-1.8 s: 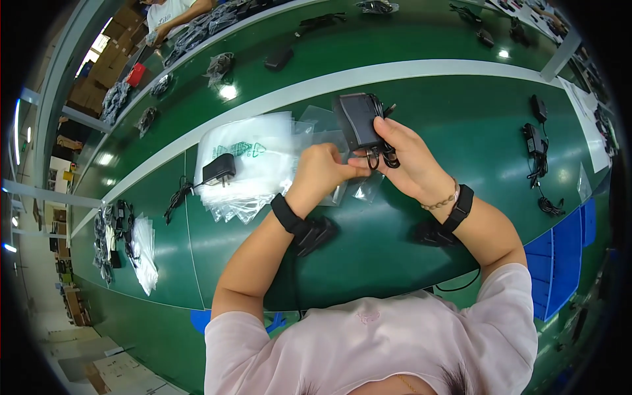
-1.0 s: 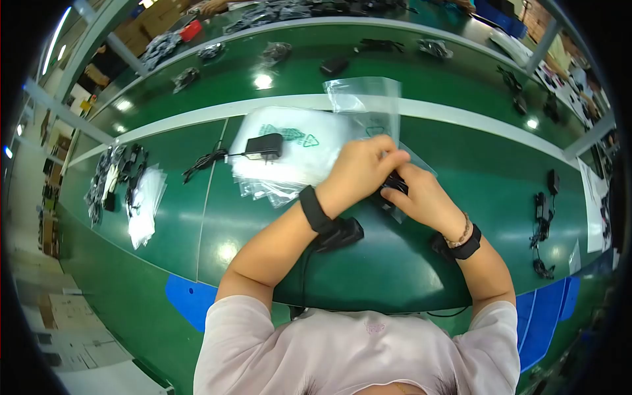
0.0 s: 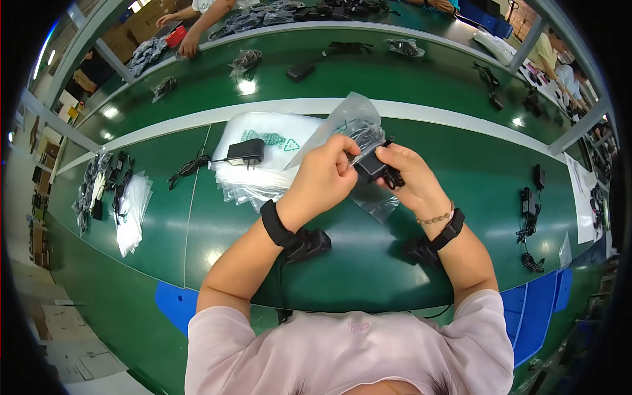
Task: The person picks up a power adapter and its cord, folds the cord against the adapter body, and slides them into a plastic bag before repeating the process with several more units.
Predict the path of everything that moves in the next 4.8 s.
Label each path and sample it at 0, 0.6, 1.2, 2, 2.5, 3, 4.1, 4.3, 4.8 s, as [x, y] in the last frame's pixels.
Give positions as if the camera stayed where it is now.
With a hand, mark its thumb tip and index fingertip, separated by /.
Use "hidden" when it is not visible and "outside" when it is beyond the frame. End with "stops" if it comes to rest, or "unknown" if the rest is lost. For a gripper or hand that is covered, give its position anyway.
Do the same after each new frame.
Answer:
black power adapter with cord: [370, 158] [369, 147] [348, 147] [344, 108] [314, 141] [302, 119] [269, 137] [278, 131] [300, 130]
clear plastic bag: [346, 133] [349, 139] [304, 129] [317, 105] [304, 145] [287, 120] [284, 131] [298, 117] [314, 119]
left hand: [349, 168]/[352, 153] [353, 177]/[352, 159] [354, 164]/[360, 149] [357, 165]/[364, 150] [372, 182]/[379, 177] [253, 122]/[231, 104] [280, 134]/[284, 122] [280, 131]/[289, 115] [295, 133]/[288, 115]
right hand: [376, 146]/[371, 148] [371, 143]/[365, 139] [348, 163]/[350, 132] [371, 116]/[353, 104] [329, 151]/[334, 108] [307, 124]/[303, 100] [319, 120]/[319, 107] [342, 97]/[342, 83] [320, 118]/[314, 112]

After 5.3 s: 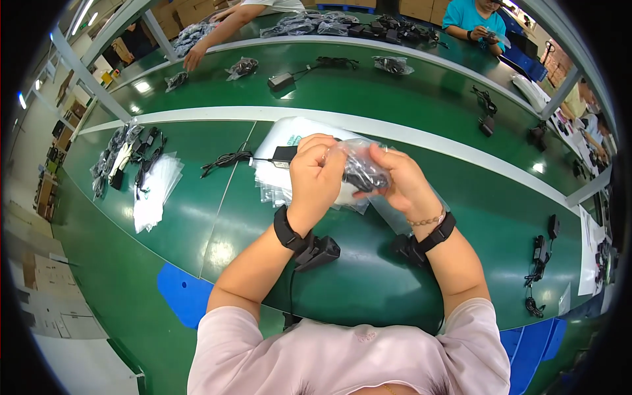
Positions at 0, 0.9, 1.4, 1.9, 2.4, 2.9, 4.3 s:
black power adapter with cord: [357, 172] [381, 72] [359, 72] stops
clear plastic bag: [357, 168] [380, 73] [359, 74] stops
black power adapter with cord: [281, 81] [281, 81] [281, 81] [199, 44] [334, 131] [331, 83] [365, 142]
left hand: [345, 148]/[341, 150] [329, 179]/[327, 167] [350, 237]/[347, 234] [339, 233]/[338, 230] [345, 145]/[342, 93] [309, 75]/[337, 39] [394, 151]/[382, 111]
right hand: [375, 143]/[363, 149] [394, 78]/[384, 66] [290, 79]/[283, 57] [260, 35]/[272, 16] [353, 186]/[365, 118] [433, 140]/[429, 126] [410, 160]/[390, 163]

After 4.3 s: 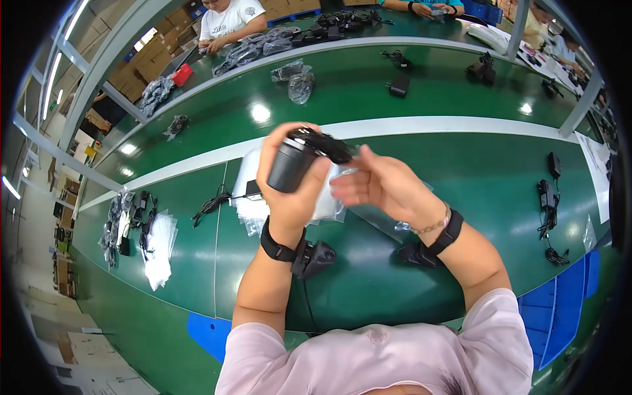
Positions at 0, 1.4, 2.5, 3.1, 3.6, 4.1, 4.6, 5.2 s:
black power adapter with cord: [292, 164] [338, 150] [436, 186] [437, 188] [426, 207] [414, 188] [396, 147] [367, 127]
clear plastic bag: [387, 212] [387, 212] [381, 187] [386, 189] [384, 192] [385, 157] [351, 127] [351, 109]
left hand: [329, 160]/[305, 126] [352, 145]/[353, 133] [406, 199]/[402, 199] [414, 214]/[399, 211] [409, 184]/[402, 190] [418, 197]/[410, 194] [391, 168]/[383, 164] [411, 182]/[403, 179]
right hand: [358, 159]/[342, 168] [361, 157]/[353, 132] [455, 188]/[445, 176] [457, 188]/[442, 172] [432, 220]/[442, 188] [418, 193]/[415, 174] [409, 146]/[394, 141] [378, 142]/[376, 116]

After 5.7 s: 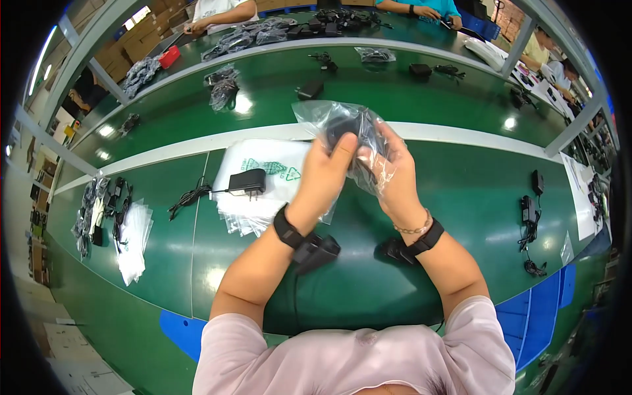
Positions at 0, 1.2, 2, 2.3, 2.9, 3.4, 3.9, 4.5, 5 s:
black power adapter with cord: [349, 136] [323, 143] [314, 141] [313, 143] [341, 157] [352, 174] [361, 163] [354, 136] [353, 103]
clear plastic bag: [346, 136] [346, 142] [337, 133] [343, 130] [368, 143] [364, 160] [368, 150] [350, 139] [351, 105]
left hand: [355, 138]/[352, 131] [342, 153]/[338, 136] [337, 152]/[340, 137] [329, 145]/[333, 132] [364, 167]/[361, 141] [344, 141]/[346, 143] [338, 137]/[336, 141] [324, 128]/[319, 128] [62, 260]/[70, 246]
right hand: [359, 155]/[367, 124] [371, 156]/[364, 145] [371, 159]/[365, 150] [389, 148]/[386, 138] [382, 145]/[362, 131] [369, 155]/[360, 143] [376, 145]/[360, 140] [365, 127]/[351, 109] [345, 84]/[354, 65]

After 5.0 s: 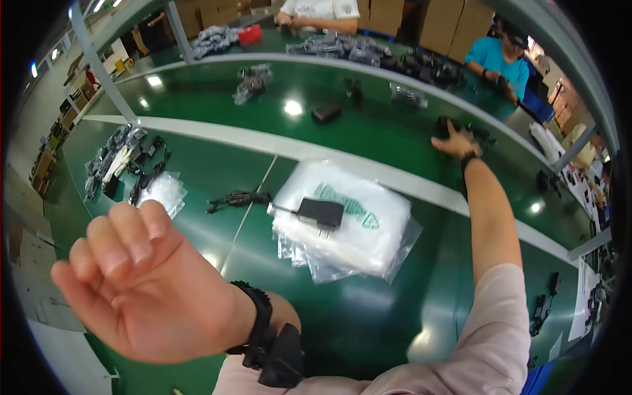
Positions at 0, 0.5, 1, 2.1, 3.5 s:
black power adapter with cord: [463, 176] [463, 147] stops
clear plastic bag: [461, 178] [463, 149] stops
black power adapter with cord: [326, 113] [344, 117] [467, 91] [426, 208] [403, 204]
left hand: [70, 266]/[96, 266] [377, 284]/[404, 273] outside [478, 217]/[473, 195] [469, 235]/[456, 204]
right hand: [435, 140]/[447, 123] [340, 131]/[329, 106] [459, 118]/[483, 69] [501, 222]/[477, 190] [476, 219]/[461, 203]

